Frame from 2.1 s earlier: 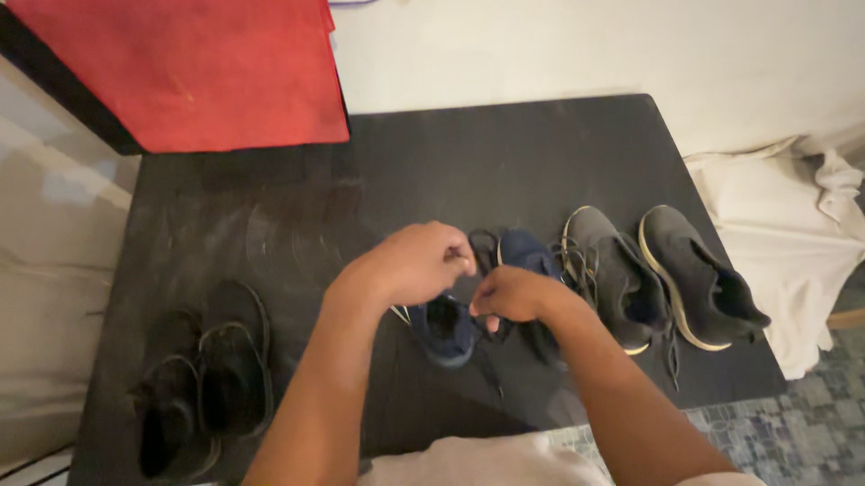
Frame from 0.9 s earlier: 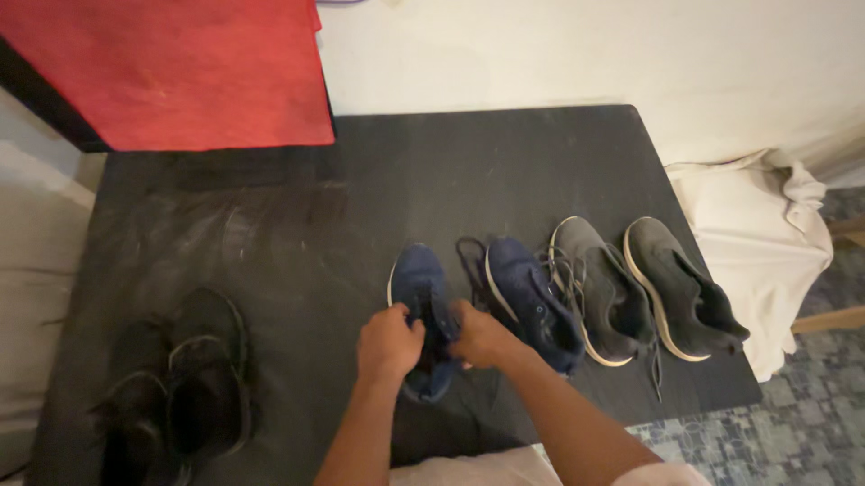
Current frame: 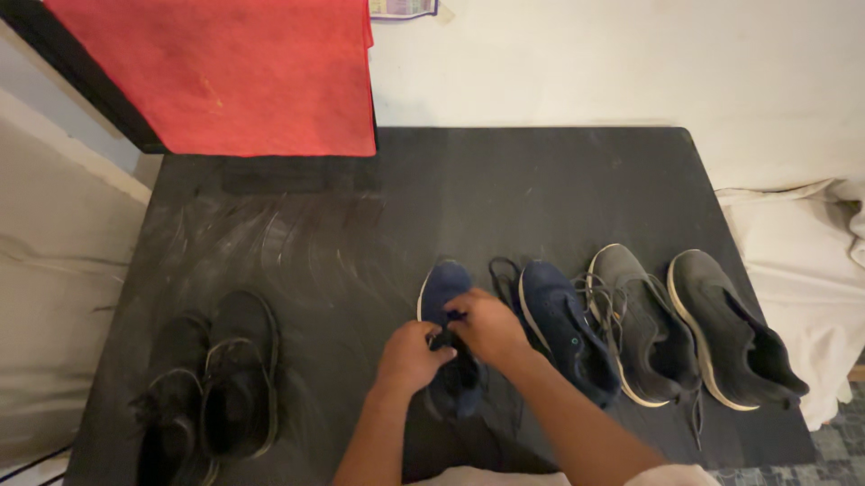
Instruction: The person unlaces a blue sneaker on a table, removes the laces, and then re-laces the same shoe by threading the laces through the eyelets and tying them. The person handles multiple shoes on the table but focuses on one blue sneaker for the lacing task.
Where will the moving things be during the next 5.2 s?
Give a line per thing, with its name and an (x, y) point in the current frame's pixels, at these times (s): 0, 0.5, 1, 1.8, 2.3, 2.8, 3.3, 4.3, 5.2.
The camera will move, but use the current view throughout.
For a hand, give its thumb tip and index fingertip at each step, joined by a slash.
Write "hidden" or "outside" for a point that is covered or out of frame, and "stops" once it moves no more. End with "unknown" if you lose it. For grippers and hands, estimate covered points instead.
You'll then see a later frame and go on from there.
navy blue sneaker: (450, 339) (450, 336) (450, 339) (451, 335) (451, 336) (457, 337) (460, 337) (468, 340) (458, 347)
navy shoelace: (447, 321) (455, 314) (444, 317) (451, 312) (462, 310) (467, 311) (485, 316) (510, 305) (458, 279)
left hand: (452, 355)/(435, 332) (454, 339)/(442, 307) (453, 340)/(438, 311) (452, 338)/(432, 311) (452, 338)/(432, 311) (455, 342)/(436, 311) (459, 340)/(440, 310) (466, 326)/(449, 293) (471, 287)/(453, 290)
right hand: (456, 327)/(453, 315) (464, 308)/(464, 303) (454, 326)/(451, 319) (455, 303)/(451, 305) (471, 311)/(471, 314) (477, 302)/(471, 311) (502, 309)/(506, 309) (524, 283)/(514, 291) (462, 352)/(473, 321)

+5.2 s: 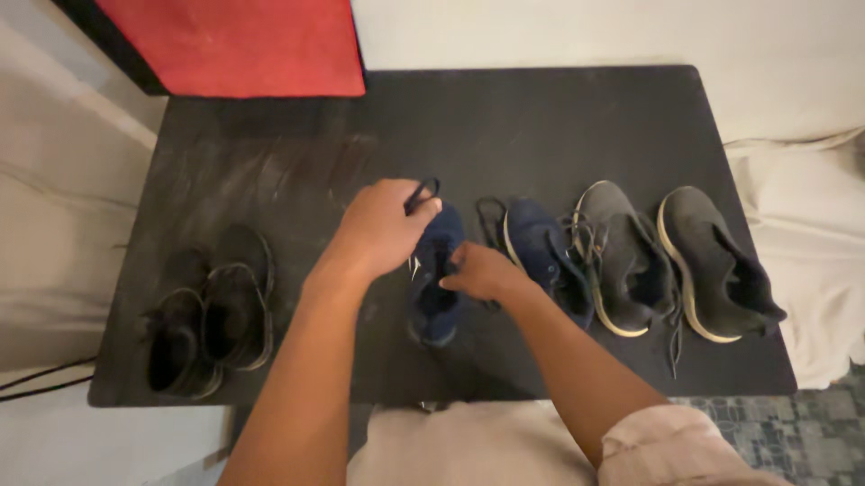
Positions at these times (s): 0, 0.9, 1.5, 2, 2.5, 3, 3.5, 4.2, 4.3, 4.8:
navy shoelace: (423, 197) (430, 252) (448, 250) (430, 272) (439, 218) (430, 256) (444, 258) (425, 231) (420, 216) (419, 196)
left hand: (435, 205)/(421, 210) (407, 252)/(399, 249) (426, 273)/(421, 277) (411, 220)/(419, 217) (413, 171)/(424, 149) (319, 199)/(330, 193) (377, 232)/(389, 248) (404, 213)/(401, 199) (406, 198)/(404, 187) (403, 182)/(407, 171)
right hand: (445, 286)/(459, 259) (436, 306)/(445, 300) (463, 235)/(463, 248) (436, 293)/(443, 289) (460, 163)/(461, 178) (517, 297)/(530, 269) (506, 254)/(487, 270) (460, 282)/(462, 279) (446, 301)/(448, 294) (444, 303)/(441, 302)

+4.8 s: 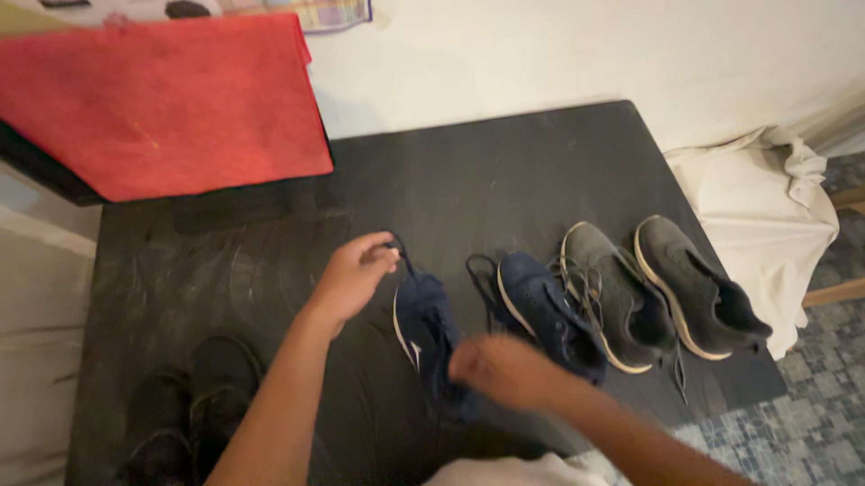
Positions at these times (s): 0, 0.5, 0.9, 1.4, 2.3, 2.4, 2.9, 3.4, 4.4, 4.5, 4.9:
navy shoelace: (407, 263) (404, 282) (416, 289) (419, 293) (447, 306) (447, 308) (446, 320) (453, 309) (454, 312) (452, 311) (453, 297)
left hand: (392, 257)/(391, 240) (392, 271)/(394, 258) (428, 366)/(421, 324) (442, 371)/(420, 323) (444, 362)/(431, 320) (445, 361)/(430, 319) (447, 358)/(429, 317) (444, 356)/(425, 318) (427, 338)/(420, 304) (425, 336)/(420, 306) (431, 325)/(425, 299)
right hand: (461, 378)/(455, 376) (445, 349)/(442, 316) (453, 330)/(448, 327) (452, 333)/(426, 321) (458, 315)/(453, 311) (453, 311)/(449, 301) (458, 334)/(465, 322) (468, 298)/(466, 295) (465, 349)/(469, 345) (471, 343)/(473, 339) (475, 295)/(484, 286)

